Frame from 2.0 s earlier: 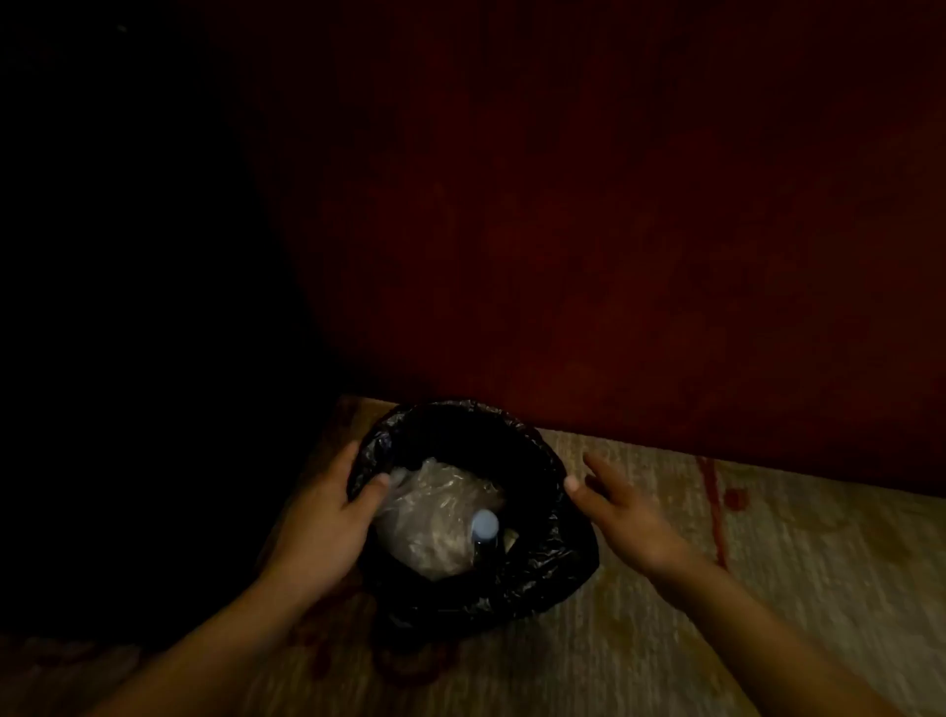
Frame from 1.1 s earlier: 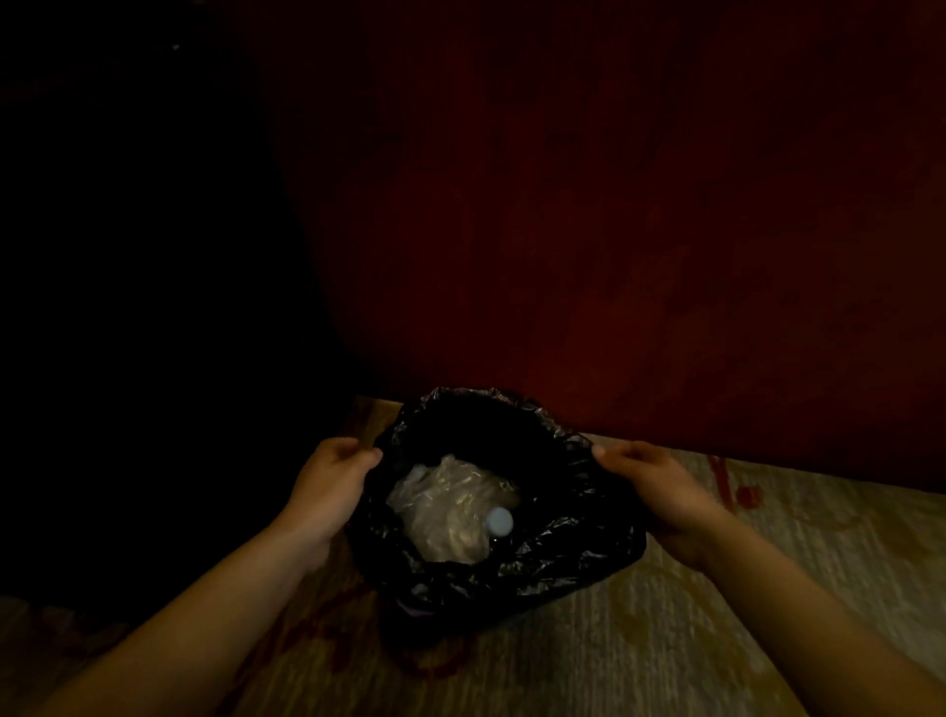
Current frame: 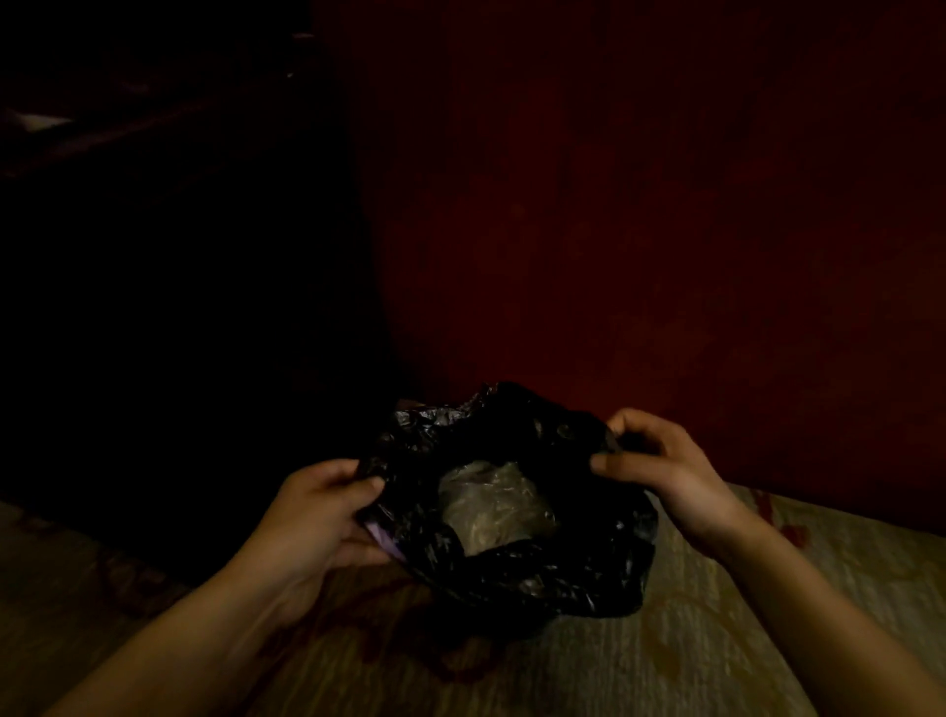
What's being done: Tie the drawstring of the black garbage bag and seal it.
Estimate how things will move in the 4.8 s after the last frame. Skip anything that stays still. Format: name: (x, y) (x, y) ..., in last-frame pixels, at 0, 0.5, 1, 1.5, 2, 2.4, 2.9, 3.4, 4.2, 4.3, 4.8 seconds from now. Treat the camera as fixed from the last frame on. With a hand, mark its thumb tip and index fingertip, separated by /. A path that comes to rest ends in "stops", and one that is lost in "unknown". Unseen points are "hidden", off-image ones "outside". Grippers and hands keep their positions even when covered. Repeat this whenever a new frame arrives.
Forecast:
black drawstring garbage bag: (507, 506) (505, 511) (511, 498) (507, 476) (520, 483) (526, 487) (517, 487) (528, 465) (515, 461) (509, 474) (501, 484)
left hand: (378, 482)/(384, 474) (367, 475)/(364, 472) (366, 404)/(369, 407) (307, 371)/(316, 374) (318, 343)/(326, 346) (369, 344)/(379, 353) (400, 296)/(405, 306) (414, 200)/(413, 212) (387, 157)/(404, 168) (433, 199)/(447, 217) (503, 295)/(526, 319)
right hand: (589, 453)/(611, 460) (590, 441)/(600, 444) (603, 430)/(617, 416) (701, 397)/(695, 377) (714, 372)/(712, 365) (702, 356)/(703, 347) (623, 338)/(615, 330) (668, 232)/(669, 223) (629, 189)/(644, 171) (583, 239)/(584, 211) (507, 254)/(495, 240)

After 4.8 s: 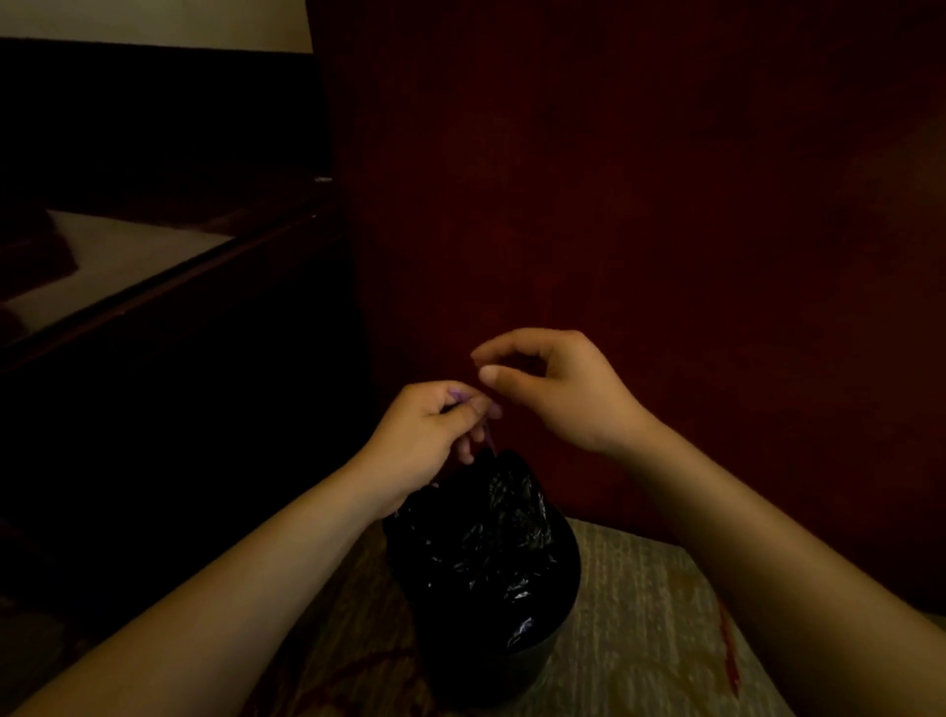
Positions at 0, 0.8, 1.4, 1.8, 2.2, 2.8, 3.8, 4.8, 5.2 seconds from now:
black drawstring garbage bag: (479, 547) (474, 552) (478, 553) (483, 564) (488, 560) (487, 564) (480, 587) (489, 554) (524, 406)
left hand: (481, 397)/(498, 415) (472, 441)/(482, 447) (456, 439)/(454, 429) (363, 504)/(364, 509) (413, 524)/(410, 496) (492, 554)/(480, 478) (477, 542)/(483, 527) (477, 492)/(484, 474) (500, 293)/(511, 269)
right hand: (484, 372)/(475, 360) (493, 408)/(482, 413) (478, 418)/(479, 410) (587, 479)/(577, 479) (558, 496)/(545, 494) (501, 540)/(505, 484) (487, 560)/(489, 534) (499, 497)/(497, 478) (544, 297)/(533, 284)

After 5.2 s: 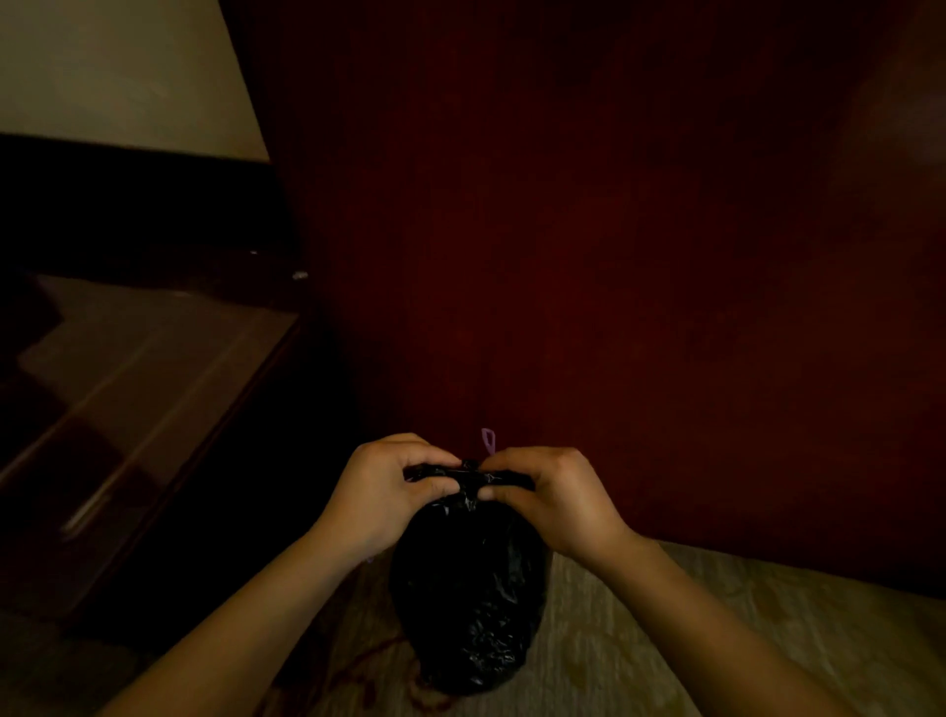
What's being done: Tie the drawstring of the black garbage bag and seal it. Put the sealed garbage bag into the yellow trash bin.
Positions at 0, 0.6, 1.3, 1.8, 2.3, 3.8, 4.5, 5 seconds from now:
black drawstring garbage bag: (469, 579) (754, 570) hidden hidden hidden hidden hidden hidden
left hand: (453, 481)/(460, 463) outside unknown
right hand: (482, 489)/(475, 472) outside unknown

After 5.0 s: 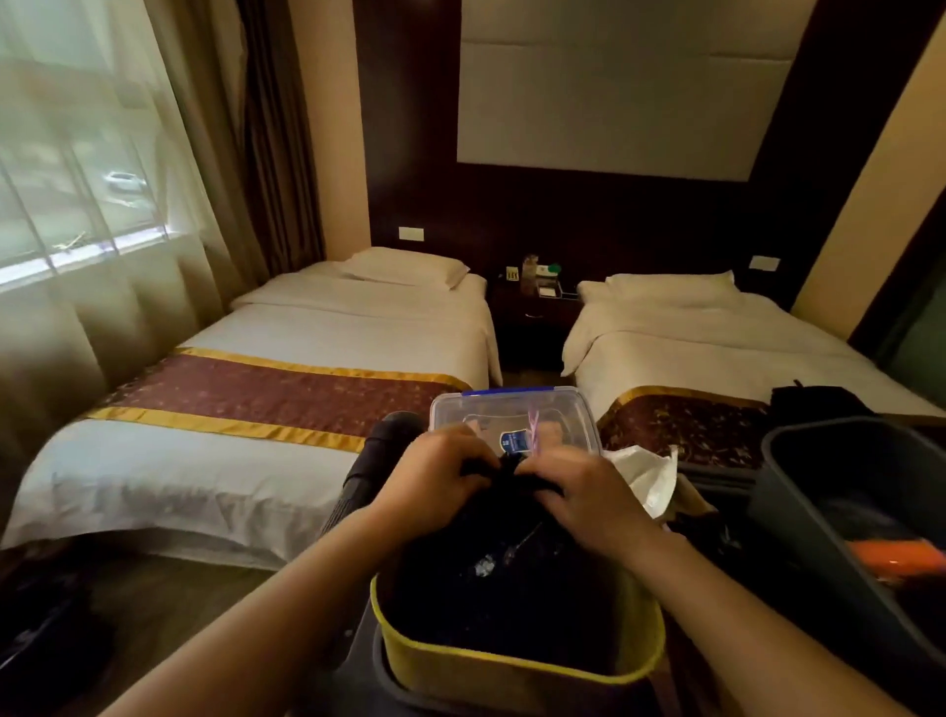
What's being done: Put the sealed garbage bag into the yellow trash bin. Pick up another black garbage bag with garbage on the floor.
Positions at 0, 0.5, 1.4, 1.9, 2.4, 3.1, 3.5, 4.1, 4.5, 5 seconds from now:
black drawstring garbage bag: (503, 569) (502, 618) (484, 598) (484, 598) hidden hidden hidden hidden hidden hidden
left hand: (488, 480)/(503, 469) (496, 609)/(488, 586) (420, 527)/(398, 468) (177, 583)/(155, 521) outside outside outside outside (15, 639)/outside outside
right hand: (535, 490)/(517, 473) (532, 662)/(506, 596) (440, 522)/(432, 471) (206, 539)/(206, 483) outside outside outside (49, 570)/(42, 563) (23, 579)/(33, 582) (39, 580)/(46, 577)

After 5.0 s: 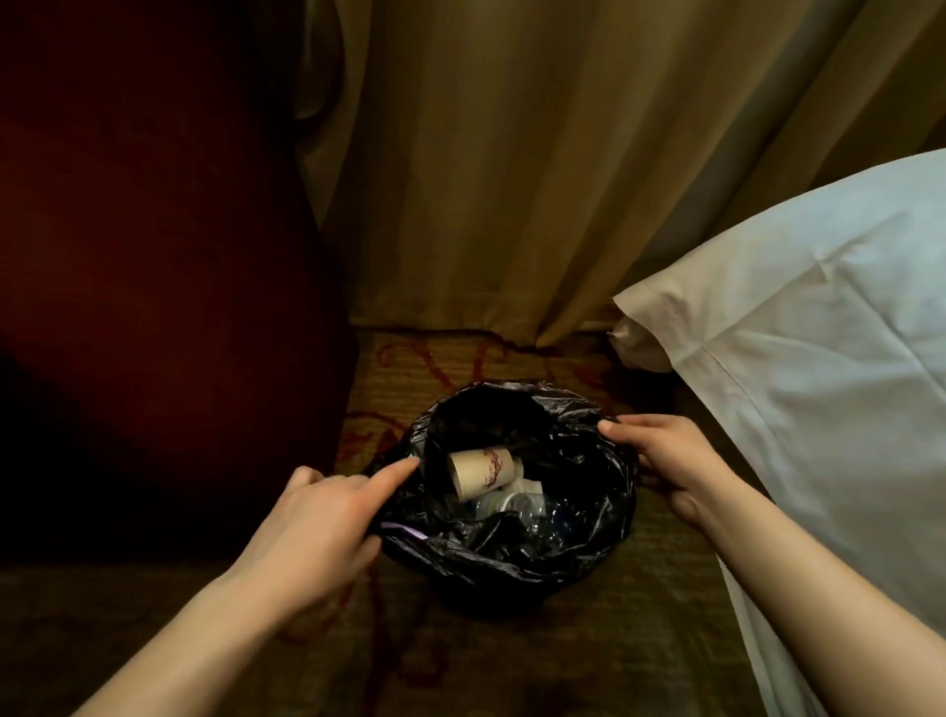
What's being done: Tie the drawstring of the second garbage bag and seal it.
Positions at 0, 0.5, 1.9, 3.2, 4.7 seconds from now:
black drawstring garbage bag: (506, 488) (514, 479) (527, 490) (500, 461) (517, 447)
left hand: (387, 523)/(423, 450) (343, 478)/(356, 461) (378, 465)/(384, 474) (307, 381)/(303, 373) (312, 308)/(307, 289)
right hand: (594, 425)/(603, 421) (624, 415)/(644, 388) (557, 414)/(577, 401) (677, 373)/(680, 332) (740, 278)/(747, 258)

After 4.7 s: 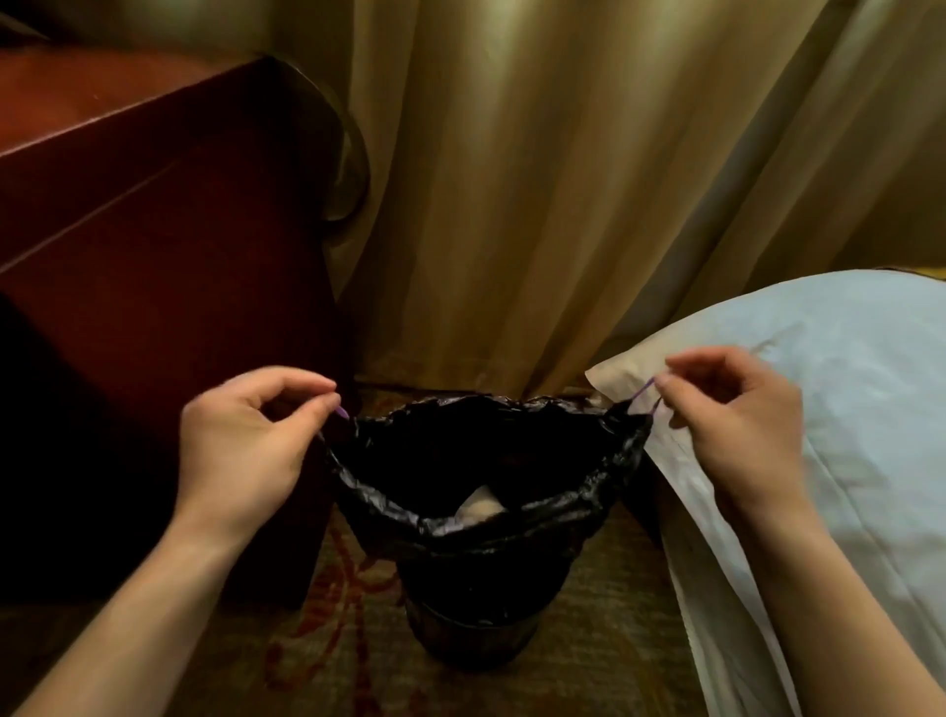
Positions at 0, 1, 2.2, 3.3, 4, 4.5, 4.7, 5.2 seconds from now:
black drawstring garbage bag: (485, 503) (503, 479) (477, 493) (466, 527) (483, 532) (479, 518) (479, 517) (480, 525)
left hand: (337, 393)/(336, 381) (400, 268)/(403, 252) (464, 373)/(466, 323) (489, 367)/(490, 412) (481, 418)/(489, 429) (472, 403)/(473, 393) (459, 411)/(462, 399) (375, 455)/(381, 463)
right hand: (652, 380)/(655, 367) (681, 226)/(672, 205) (465, 349)/(463, 351) (479, 392)/(484, 381) (501, 395)/(480, 397) (500, 381)/(497, 373) (523, 391)/(517, 380) (620, 453)/(609, 445)

